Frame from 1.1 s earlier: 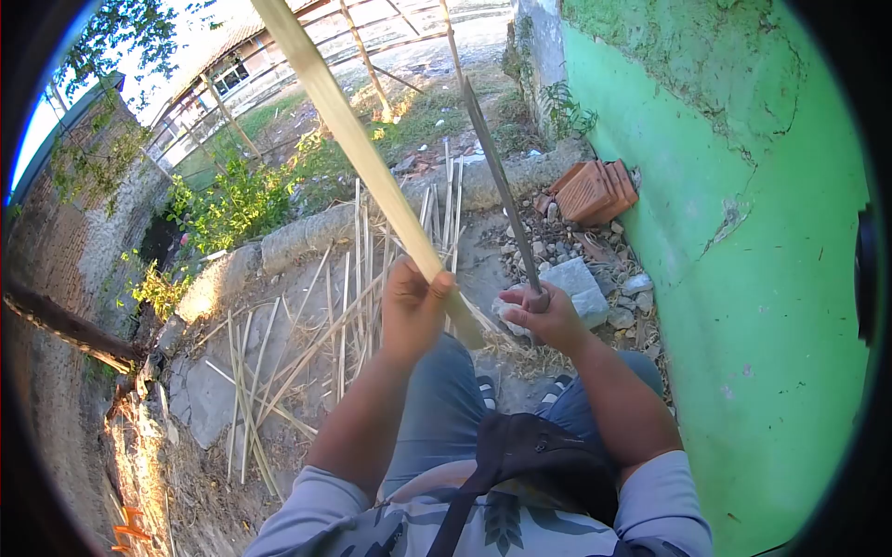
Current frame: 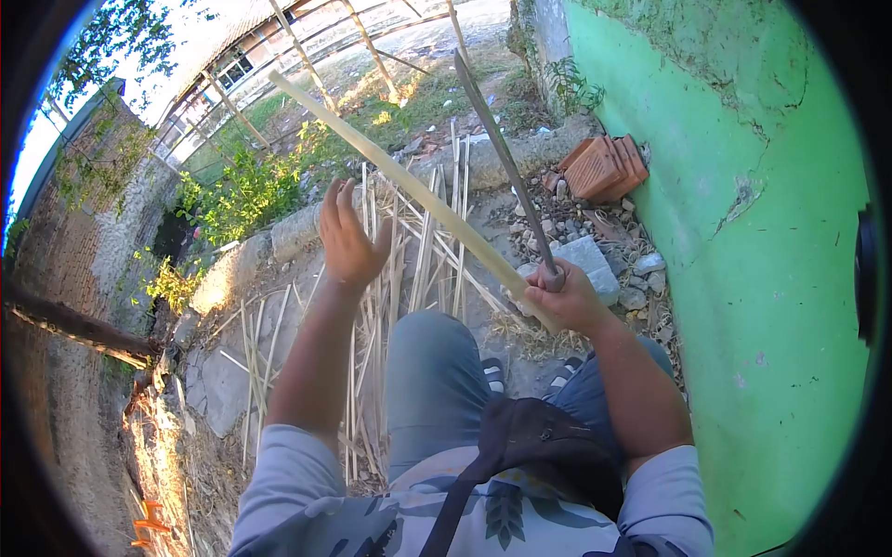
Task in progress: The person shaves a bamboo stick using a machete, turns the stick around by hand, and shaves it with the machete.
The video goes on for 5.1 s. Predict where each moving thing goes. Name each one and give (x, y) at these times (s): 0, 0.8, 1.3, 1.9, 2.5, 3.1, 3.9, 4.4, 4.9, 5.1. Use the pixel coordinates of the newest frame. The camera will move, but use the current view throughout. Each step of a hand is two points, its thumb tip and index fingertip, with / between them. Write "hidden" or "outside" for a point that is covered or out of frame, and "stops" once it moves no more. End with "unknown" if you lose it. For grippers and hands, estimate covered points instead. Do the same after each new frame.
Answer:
long pale bamboo stick: (411, 187) (401, 290) (412, 316) (463, 318) (461, 330) stops
steel machete: (511, 170) (493, 196) (582, 146) (449, 302) (438, 336) (440, 303) (436, 311) (428, 330) (431, 315) (433, 321)
left hand: (387, 219)/(350, 181) (296, 270)/(294, 261) (324, 356)/(308, 359) (388, 423)/(384, 433) (394, 429)/(389, 440) stops
right hand: (527, 290)/(539, 285) (551, 310)/(553, 297) (601, 243)/(605, 238) (545, 306)/(542, 298) (518, 329)/(523, 325) (525, 314)/(528, 314) (522, 319)/(527, 321) (517, 328)/(520, 325) (520, 321)/(521, 317) (519, 330)/(520, 326)

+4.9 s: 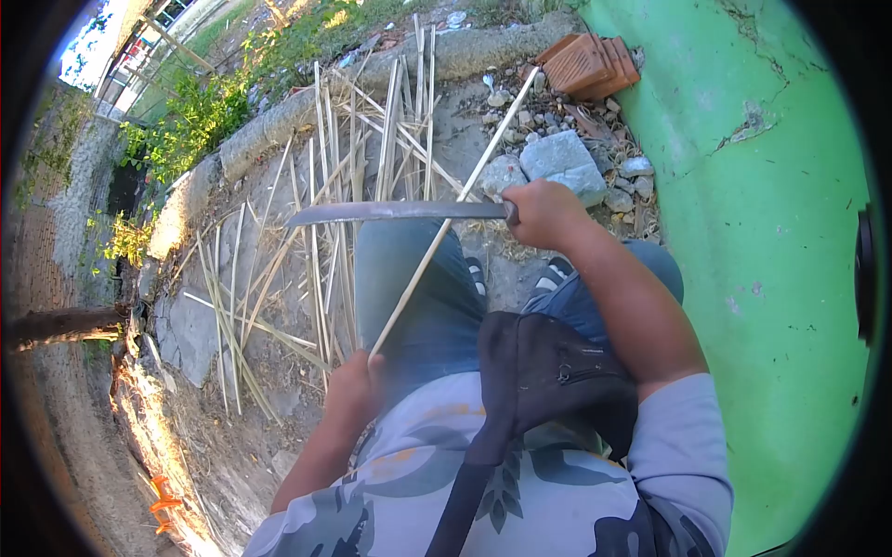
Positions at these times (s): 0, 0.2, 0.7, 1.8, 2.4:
steel machete: (406, 210) (409, 218) (409, 200) (426, 170) (416, 201)
right hand: (514, 215)/(515, 211) (513, 225)/(514, 220) (521, 207)/(524, 204) (527, 196)/(531, 192) (532, 206)/(534, 201)

